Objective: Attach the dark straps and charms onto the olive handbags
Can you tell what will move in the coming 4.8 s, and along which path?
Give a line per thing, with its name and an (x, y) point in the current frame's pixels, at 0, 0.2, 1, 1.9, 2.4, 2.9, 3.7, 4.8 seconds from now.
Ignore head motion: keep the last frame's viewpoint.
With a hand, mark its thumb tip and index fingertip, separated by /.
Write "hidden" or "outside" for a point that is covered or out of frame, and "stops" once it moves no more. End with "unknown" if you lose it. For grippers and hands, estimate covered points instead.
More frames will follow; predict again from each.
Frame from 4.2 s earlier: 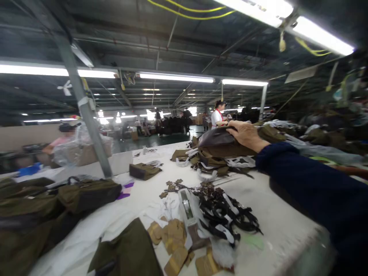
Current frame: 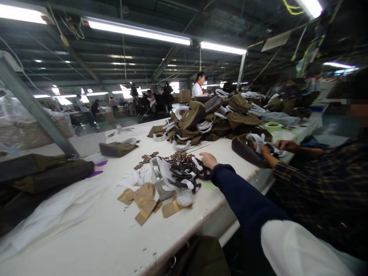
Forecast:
olive handbag with wrapped handles: (201, 259) (201, 259) (201, 259) outside outside stops
bear charm with braided strap: hidden hidden (186, 219) outside hidden hidden outside outside
bear charm with braided strap: hidden hidden (193, 238) (175, 275) (202, 218) (225, 168) (222, 180) (222, 180)
right hand: (196, 157)/(197, 155) (193, 157)/(193, 155) (191, 176)/(193, 186) outside/(180, 258) (202, 210)/(196, 202) (223, 174)/(222, 171) outside outside

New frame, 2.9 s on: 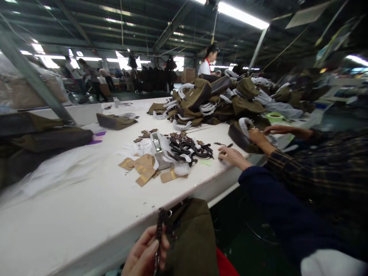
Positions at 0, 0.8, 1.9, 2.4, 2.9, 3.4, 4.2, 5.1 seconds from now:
olive handbag with wrapped handles: (193, 242) (193, 242) (193, 242) (193, 242) (193, 242) (193, 242) (188, 264) (188, 274)
bear charm with braided strap: hidden (157, 240) (165, 252) (168, 256) (165, 259) (161, 264) (173, 260) (167, 234)
bear charm with braided strap: (224, 146) (221, 154) stops
right hand: (221, 152)/(220, 149) (169, 247)/(166, 245) (172, 251)/(174, 260) (176, 261)/(175, 268) (170, 269)/(172, 270) (170, 266)/(169, 272) (176, 264)/(173, 267) (174, 235)/(172, 236)

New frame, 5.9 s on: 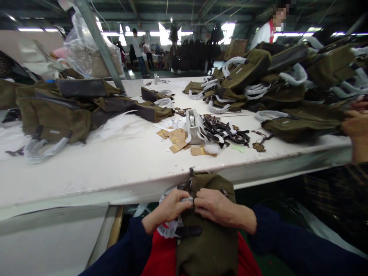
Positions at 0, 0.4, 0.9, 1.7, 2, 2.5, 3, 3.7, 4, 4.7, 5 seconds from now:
olive handbag with wrapped handles: (207, 232) (209, 233) (213, 225) (208, 200) (200, 201) (208, 199) (202, 204) (207, 213) (206, 214) (210, 213) (206, 218)
bear charm with braided strap: (194, 203) (202, 202) (202, 202) (202, 202) (202, 202) hidden hidden hidden hidden hidden hidden
left hand: (193, 205)/(188, 210) (189, 192)/(183, 200) (196, 162)/(192, 166) (187, 178)/(192, 183) (179, 193)/(181, 183) (181, 238)/(191, 183) (176, 203)/(175, 188) (179, 190)/(180, 196) (180, 189)/(178, 197) (180, 196)/(179, 200) (178, 193)/(178, 197)
right hand: (196, 211)/(199, 210) (208, 186)/(202, 168) (218, 178)/(223, 185) (225, 211)/(219, 210) (226, 210)/(221, 211) (233, 201)/(231, 201) (183, 233)/(187, 231) unknown

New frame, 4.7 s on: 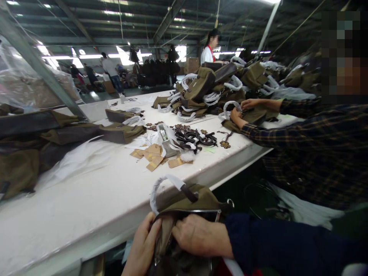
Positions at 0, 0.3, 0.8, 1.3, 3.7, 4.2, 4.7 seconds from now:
olive handbag with wrapped handles: (190, 226) (190, 233) (188, 233) (188, 229) hidden hidden (192, 213)
right hand: (179, 239)/(179, 239) (175, 253)/(175, 243) (169, 244)/(175, 258) (182, 215)/(182, 217) (211, 152)/(216, 154) (209, 151)/(212, 150) (208, 145)/(208, 148)

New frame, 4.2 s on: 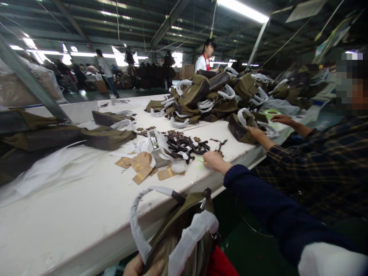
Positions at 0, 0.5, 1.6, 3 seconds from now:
olive handbag with wrapped handles: hidden (181, 241) (179, 265) (184, 272)
right hand: (201, 162)/(204, 160) (200, 156)/(200, 159) (173, 257)/(170, 262) unknown

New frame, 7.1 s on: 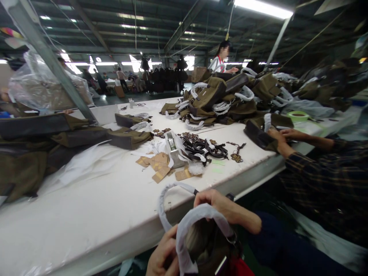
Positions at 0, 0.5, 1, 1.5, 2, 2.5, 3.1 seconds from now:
olive handbag with wrapped handles: (207, 242) (201, 254) (195, 261) (197, 257) (196, 256) (196, 253) (204, 238)
left hand: (185, 251)/(189, 247) (185, 251)/(188, 258) (181, 253)/(182, 258) (180, 250)/(179, 251) (179, 250)/(179, 253) (180, 251)/(179, 255) (188, 267)/(182, 253)
right hand: (197, 212)/(200, 211) (188, 227)/(190, 229) (160, 238)/(159, 242) (193, 248)/(191, 252) (193, 238)/(194, 246) (186, 248)/(184, 254) (186, 255)/(183, 259)

